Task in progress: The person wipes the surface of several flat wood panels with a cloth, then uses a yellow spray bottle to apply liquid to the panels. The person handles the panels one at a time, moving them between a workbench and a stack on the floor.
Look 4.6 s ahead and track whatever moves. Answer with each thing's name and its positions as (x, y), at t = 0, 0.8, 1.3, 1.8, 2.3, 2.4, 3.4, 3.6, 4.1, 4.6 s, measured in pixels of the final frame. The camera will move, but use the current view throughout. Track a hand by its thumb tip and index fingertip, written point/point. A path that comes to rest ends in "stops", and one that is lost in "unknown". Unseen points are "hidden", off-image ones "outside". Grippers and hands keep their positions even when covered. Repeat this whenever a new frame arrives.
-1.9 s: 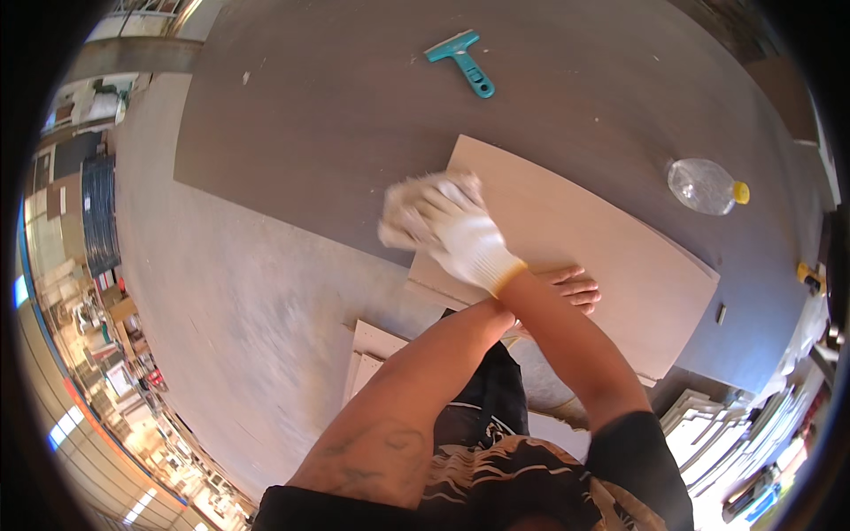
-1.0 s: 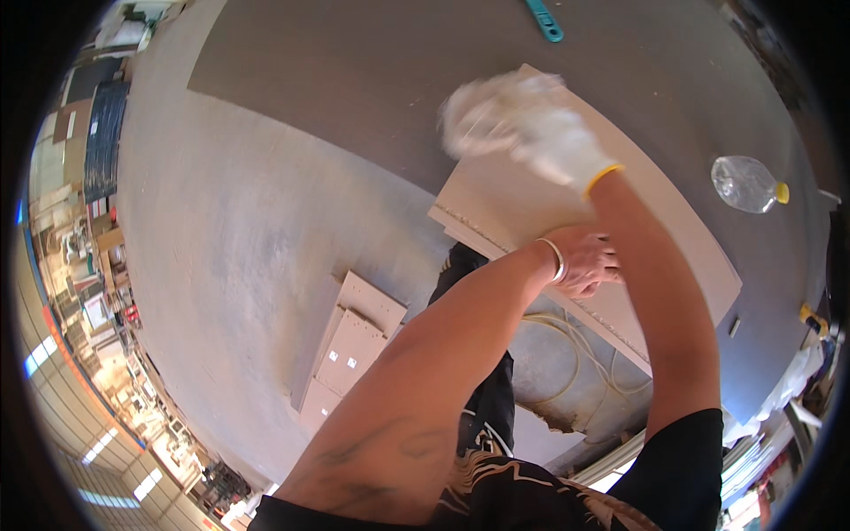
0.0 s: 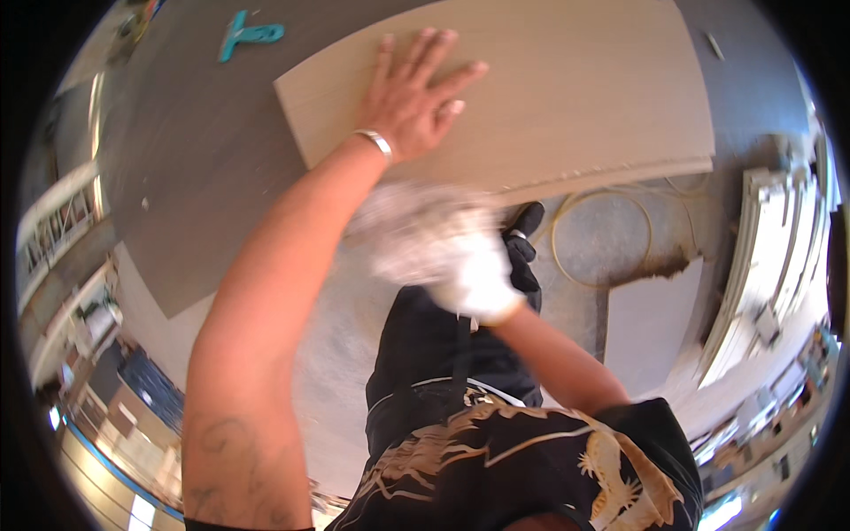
beige wiping cloth: (418, 232) (561, 174) (678, 131) outside (404, 12) (311, 66) outside stops
left hand: (452, 97)/(482, 65) (422, 107)/(448, 64) (461, 111)/(446, 61) (494, 122)/(476, 65) (530, 141)/(516, 98) (519, 125)/(505, 79) (548, 128)/(527, 78) (534, 104)/(533, 69) (551, 97)/(538, 66) (549, 89)/(536, 56)
right hand: (433, 261)/(410, 235) (558, 202)/(556, 174) (657, 163)/(672, 138) (591, 39)/outside (439, 55)/(401, 21) (350, 80)/(321, 58) (458, 20)/outside (335, 55)/(326, 55) (337, 49)/(335, 54) (331, 47)/(333, 48)

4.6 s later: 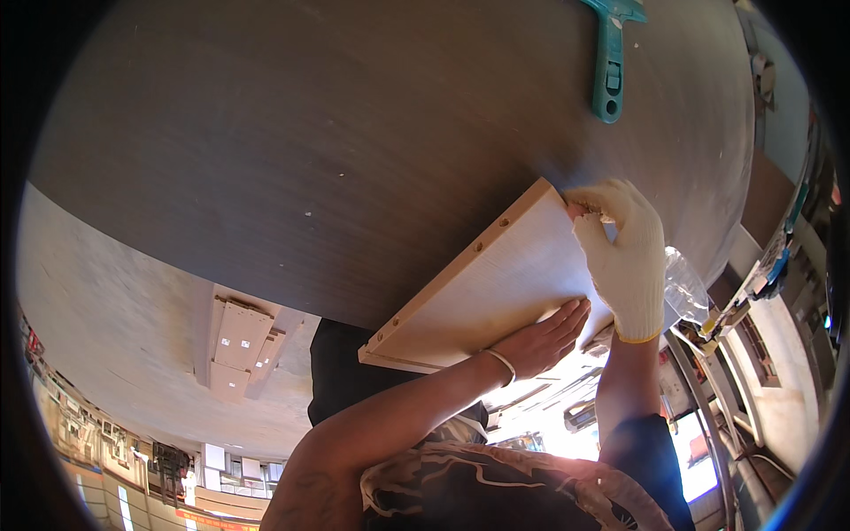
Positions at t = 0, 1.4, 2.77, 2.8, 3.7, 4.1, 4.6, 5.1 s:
beige wiping cloth: (636, 327) (636, 327) (533, 406) (527, 406) (339, 382) (220, 328) (203, 294) (282, 409)
light wood panel with label: (505, 285) (505, 285) (546, 268) (546, 272) (536, 459) (368, 458) (270, 391) (239, 352)
left hand: (559, 349)/(575, 322) (551, 352)/(565, 329) (481, 309)/(516, 292) (482, 311)/(518, 294) (557, 478)/(561, 471) (382, 460)/(394, 463) (278, 399)/(280, 399) (249, 361)/(251, 359)
right hand: (579, 215)/(574, 203) (588, 230)/(581, 208) (535, 411)/(541, 402) (527, 414)/(533, 404) (336, 391)/(328, 377) (213, 335)/(206, 316) (192, 294)/(179, 271) (281, 419)/(267, 392)

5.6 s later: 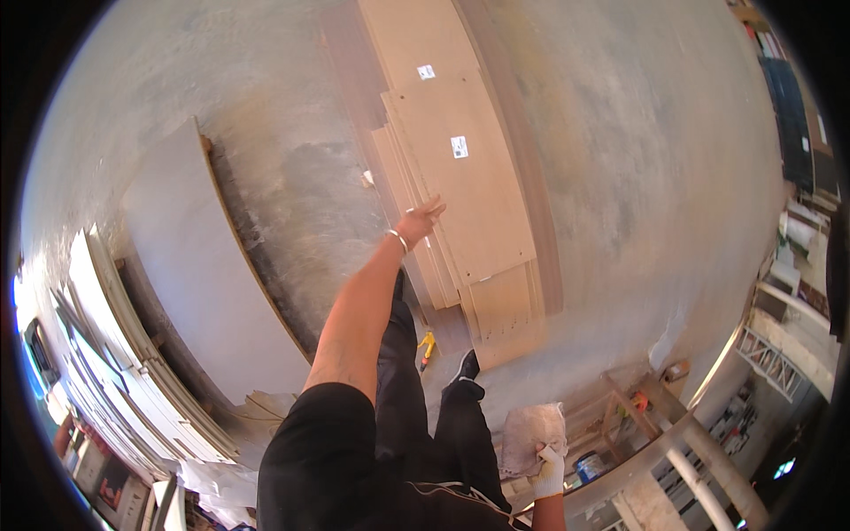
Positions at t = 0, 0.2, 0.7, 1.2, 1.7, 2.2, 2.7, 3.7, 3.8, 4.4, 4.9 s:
beige wiping cloth: (533, 438) (546, 417) (580, 448) outside (468, 523) outside outside (531, 514) (523, 512) outside (520, 504)
light wood panel with label: outside outside outside outside (457, 506) stops
left hand: (434, 221)/(441, 203) (422, 261)/(427, 244) (405, 472)/(402, 466) (491, 512)/(482, 517) (480, 510)/(484, 519) (483, 519)/(487, 522) (481, 517)/(486, 519) (464, 519)/(465, 523) (463, 522)/(465, 527) (479, 526)/outside (501, 517)/(500, 519)
right hand: (541, 449)/(550, 430) (556, 428)/(563, 414) (612, 464)/(595, 432) outside (481, 521)/(472, 523) outside outside (525, 514)/(536, 511) (513, 515)/(527, 510) outside/(480, 528) (517, 507)/(527, 503)

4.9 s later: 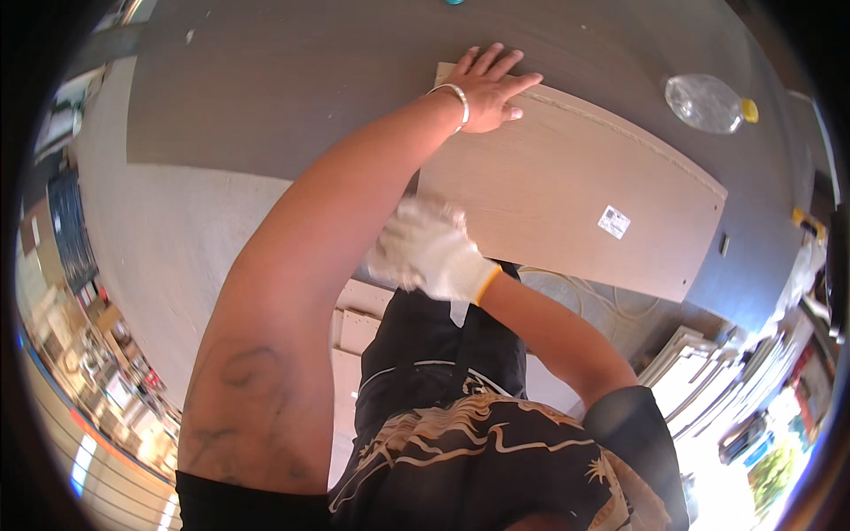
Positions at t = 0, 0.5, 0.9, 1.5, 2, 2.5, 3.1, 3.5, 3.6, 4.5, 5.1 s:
beige wiping cloth: (412, 242) (478, 240) (458, 234) (598, 325) (541, 365) (552, 365) (536, 231) (686, 214) (696, 192) (663, 180) (367, 173)
light wood panel with label: (571, 186) (571, 186) (571, 186) (571, 186) (562, 247) (583, 139) (547, 178) stops
left hand: (517, 107)/(535, 76) (502, 102)/(527, 72) (489, 93)/(521, 65) (519, 236)/(558, 198) (495, 287)/(527, 267) (604, 56)/(559, 38) (526, 116)/(540, 84) (523, 161)/(541, 118) (525, 163)/(544, 120) (542, 217)/(572, 190) (568, 218)/(593, 200)
right hand: (416, 262)/(394, 246) (474, 265)/(476, 237) (445, 265)/(441, 240) (598, 339)/(604, 330) (536, 371)/(540, 373) (550, 381)/(556, 376) (508, 240)/(532, 213) (670, 212)/(687, 206) (681, 187)/(697, 179) (645, 200)/(655, 166) (378, 176)/(362, 158)

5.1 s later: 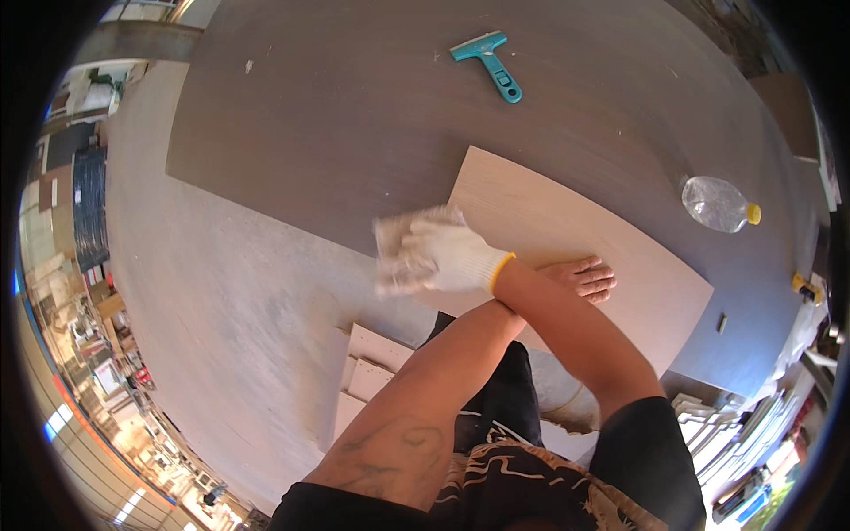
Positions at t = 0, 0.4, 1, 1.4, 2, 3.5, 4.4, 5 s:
beige wiping cloth: (414, 250) (447, 224) (503, 280) (472, 316) (463, 313) (610, 343) (659, 342) (593, 131)
left hand: (585, 306)/(608, 291) (585, 302)/(606, 271) (558, 230)/(560, 168) unknown
right hand: (425, 255)/(410, 234) (466, 231)/(450, 216) (493, 317)/(485, 292) (476, 352)/(464, 331) (456, 346)/(453, 324) (598, 360)/(620, 349) (648, 337)/(662, 334) (561, 136)/(586, 117)

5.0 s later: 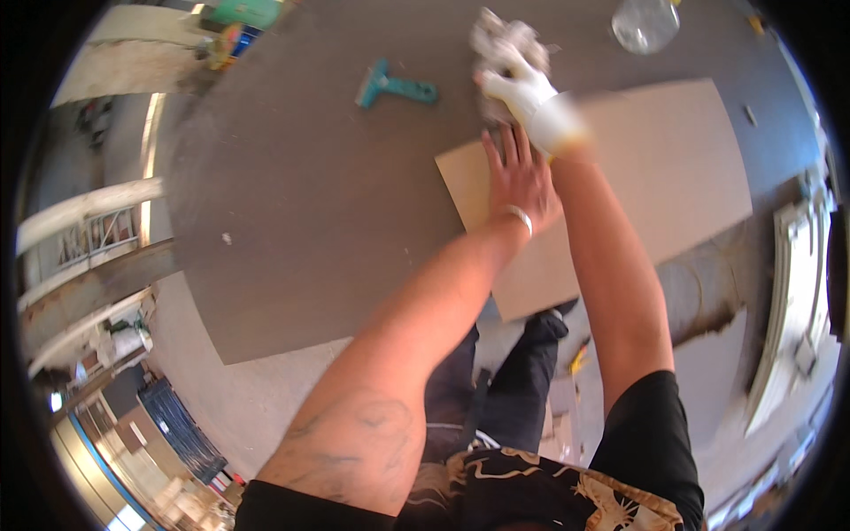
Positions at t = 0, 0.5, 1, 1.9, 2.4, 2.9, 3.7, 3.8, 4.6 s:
beige wiping cloth: (507, 60) hidden hidden (447, 81) (447, 81) (447, 81) hidden hidden hidden
light wood panel with label: (604, 186) (604, 186) (604, 186) (604, 186) (604, 186) (622, 210) (662, 370) (658, 377) (528, 447)
left hand: (551, 180)/(533, 132) (567, 166)/(547, 109) (562, 160)/(545, 113) (555, 169)/(546, 120) (535, 164)/(540, 121) (540, 332)/(561, 277) (683, 379)/(683, 374) (678, 391)/(676, 385) (555, 433)/(554, 425)
right hand: (486, 84)/(491, 55) (530, 329)/(533, 317) (517, 321)/(523, 322) (506, 327)/(502, 327) (599, 269)/(588, 268) (621, 282)/(602, 283) (613, 402)/(601, 365) (605, 407)/(596, 371) (496, 452)/(487, 441)

